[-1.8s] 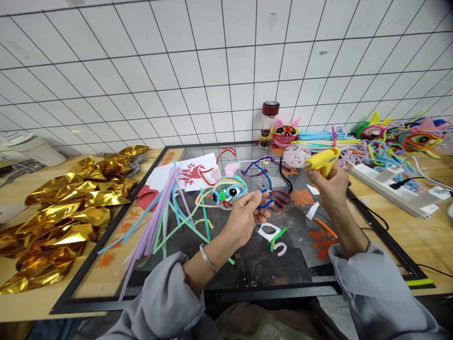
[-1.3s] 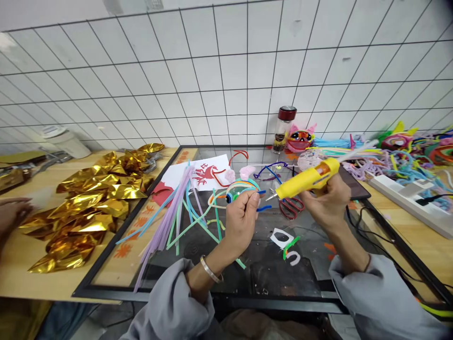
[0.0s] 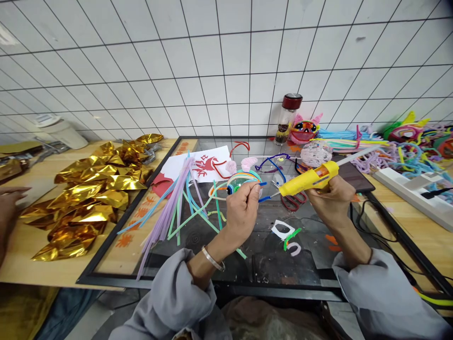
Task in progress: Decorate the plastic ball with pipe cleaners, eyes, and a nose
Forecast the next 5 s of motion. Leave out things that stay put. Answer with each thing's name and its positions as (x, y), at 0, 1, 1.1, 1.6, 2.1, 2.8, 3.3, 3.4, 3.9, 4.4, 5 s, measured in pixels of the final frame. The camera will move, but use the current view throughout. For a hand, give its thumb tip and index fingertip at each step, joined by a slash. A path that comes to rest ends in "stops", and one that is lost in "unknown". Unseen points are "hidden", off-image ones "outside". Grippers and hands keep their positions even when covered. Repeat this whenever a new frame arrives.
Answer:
yellow hot glue gun: (311, 178) (314, 180) (311, 181) (313, 180) (312, 180) (310, 182) (310, 181) (312, 180) (312, 179) (313, 179) (320, 169)
right hand: (306, 181)/(319, 190) (310, 182)/(320, 192) (307, 182)/(317, 192) (310, 182)/(319, 192) (310, 182)/(320, 193) (310, 182)/(320, 194) (310, 182)/(321, 195) (310, 181)/(323, 193) (311, 181)/(321, 193) (312, 181)/(324, 194) (315, 177)/(322, 181)

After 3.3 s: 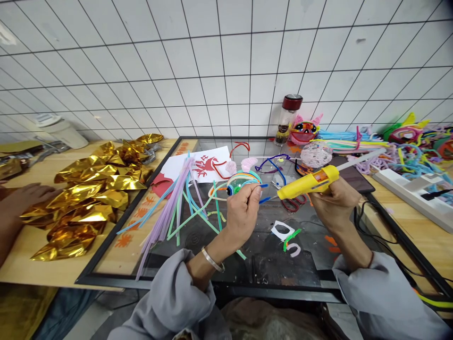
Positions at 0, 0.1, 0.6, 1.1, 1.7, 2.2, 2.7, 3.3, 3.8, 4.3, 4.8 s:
yellow hot glue gun: (310, 182) (312, 181) (312, 180) (313, 180) (320, 170) (321, 176) (317, 169) (319, 173) (308, 182) (315, 182) (315, 182)
short dark blue pipe cleaner: (263, 199) (263, 199) (263, 200) (264, 201) (265, 200) (268, 203) (270, 205) (270, 206) (268, 205) (261, 196) (264, 196)
right hand: (310, 183)/(321, 196) (310, 182)/(323, 194) (311, 182)/(321, 194) (312, 182)/(324, 195) (315, 178)/(322, 182) (318, 181)/(329, 185) (312, 176)/(323, 179) (317, 178)/(327, 179) (311, 176)/(310, 180) (260, 200)/(261, 198) (265, 198)/(266, 202)

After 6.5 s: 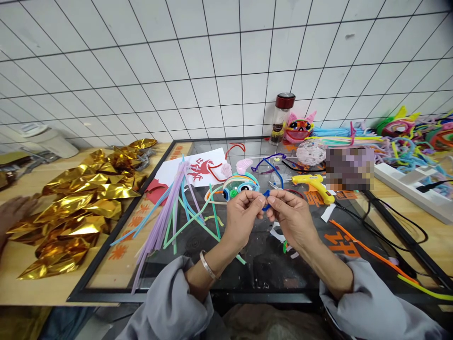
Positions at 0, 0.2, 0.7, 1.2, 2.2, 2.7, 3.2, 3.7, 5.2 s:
short dark blue pipe cleaner: (266, 198) (267, 199) (270, 204) (271, 203) (267, 202) (270, 207) (267, 207) (267, 205) (268, 199)
left hand: (266, 197)/(262, 202) (267, 197)/(262, 202) (267, 199)/(264, 205) (273, 201)/(266, 198) (280, 212)/(274, 194) (281, 214)/(279, 201) (279, 211)/(276, 201) (276, 210)/(274, 199) (272, 206)/(270, 192)
right hand: (267, 199)/(270, 196) (267, 199)/(270, 196) (273, 194)/(273, 201) (274, 193)/(277, 200) (276, 200)/(281, 206) (275, 207)/(283, 210) (275, 205)/(280, 209) (275, 203)/(280, 209) (277, 199)/(282, 204)

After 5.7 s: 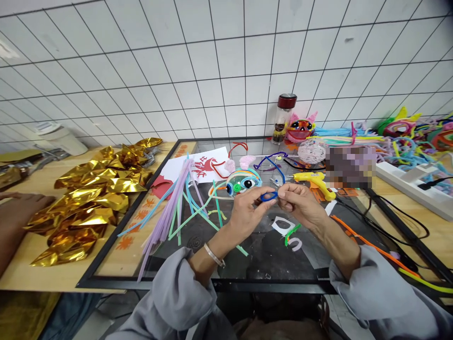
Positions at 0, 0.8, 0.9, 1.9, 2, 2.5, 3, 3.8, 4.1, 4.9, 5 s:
short dark blue pipe cleaner: (269, 196) (269, 186) (268, 185) (250, 195) (250, 195) (256, 198) (259, 199) (258, 201) (261, 195) (265, 194) (265, 195)
left hand: (274, 201)/(275, 195) (232, 179)/(234, 176) (233, 179)/(235, 176) (263, 193)/(262, 195) (263, 192)/(262, 194) (265, 198)/(266, 202) (265, 199)/(265, 202) (265, 201)/(265, 203) (269, 199)/(265, 200) (262, 190)/(260, 196) (262, 190)/(260, 198)
right hand: (277, 193)/(283, 199) (277, 187)/(283, 192) (276, 185)/(282, 191) (271, 193)/(266, 199) (271, 193)/(266, 198) (266, 199)/(271, 201) (266, 198)/(271, 201) (269, 200)/(273, 206) (269, 203)/(275, 207) stops

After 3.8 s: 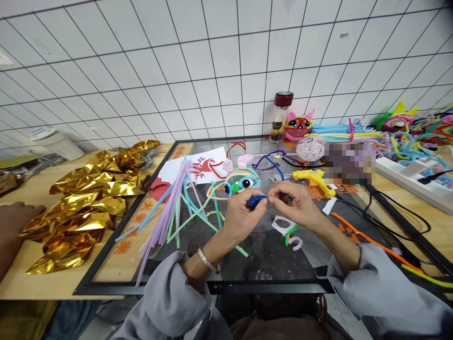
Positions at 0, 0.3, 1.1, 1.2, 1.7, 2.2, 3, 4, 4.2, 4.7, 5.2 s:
short dark blue pipe cleaner: (256, 200) (259, 194) (263, 194) (263, 194) (266, 189) (265, 190) (264, 193) (264, 195) (263, 189) (261, 189) (268, 190)
left hand: (264, 200)/(264, 203) (268, 198)/(263, 199) (259, 190)/(258, 195) (259, 189)/(258, 197) (251, 187)/(246, 206) (260, 190)/(259, 189) (260, 192)/(272, 182) (261, 191)/(270, 188) (263, 193)/(266, 191) (267, 196)/(265, 199) (271, 198)/(264, 210)
right hand: (267, 199)/(272, 206) (267, 202)/(274, 206) (267, 205)/(274, 207) (267, 205)/(273, 208) (271, 201)/(278, 203) (271, 202)/(276, 204) (270, 203)/(276, 208) (268, 204)/(275, 208) (267, 200)/(273, 205) (265, 198)/(270, 206) (283, 186)/(276, 189)

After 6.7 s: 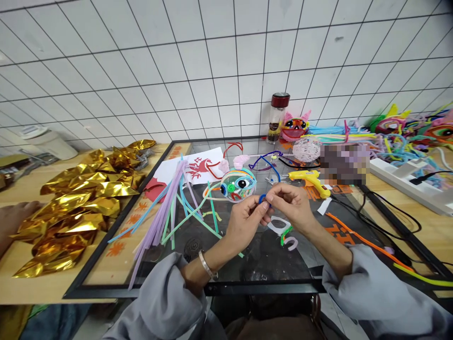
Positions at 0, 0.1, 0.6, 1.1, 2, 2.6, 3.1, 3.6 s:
yellow hot glue gun: (307, 177) (307, 177) (304, 176) (313, 165) (303, 176) stops
short dark blue pipe cleaner: (263, 199) (264, 202) (271, 207) (270, 206) (263, 203) stops
left hand: (273, 202)/(270, 210) (273, 201)/(270, 213) (278, 208)/(277, 208) (279, 209)/(275, 206) (273, 205)/(274, 208) stops
right hand: (265, 196)/(267, 204) (269, 190)/(273, 201) (303, 183)/(317, 182) (311, 172)/(320, 172) (300, 181)/(315, 187) (304, 180)/(317, 190) stops

